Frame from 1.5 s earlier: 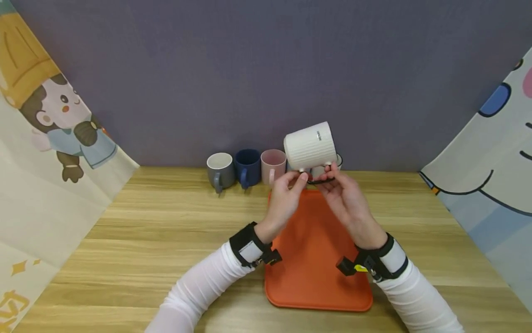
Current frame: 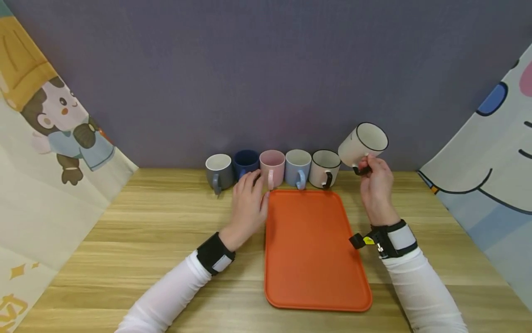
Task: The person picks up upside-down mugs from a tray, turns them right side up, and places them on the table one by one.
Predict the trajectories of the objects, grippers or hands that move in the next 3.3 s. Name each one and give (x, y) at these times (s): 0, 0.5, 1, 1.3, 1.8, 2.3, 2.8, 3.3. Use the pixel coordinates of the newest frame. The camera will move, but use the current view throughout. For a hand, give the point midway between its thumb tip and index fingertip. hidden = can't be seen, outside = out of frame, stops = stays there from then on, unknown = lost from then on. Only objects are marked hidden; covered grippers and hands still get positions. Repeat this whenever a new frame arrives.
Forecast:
large white ribbed mug with black rim and handle: (362, 146) (366, 150) (363, 154) (360, 158) (356, 163) (354, 167) (352, 170) hidden
left hand: (268, 185) (253, 184) (236, 183) (228, 184) (220, 183) (213, 182) (212, 182) unknown
right hand: (375, 156) (376, 158) (372, 161) (370, 163) (365, 167) (363, 170) (361, 174) unknown

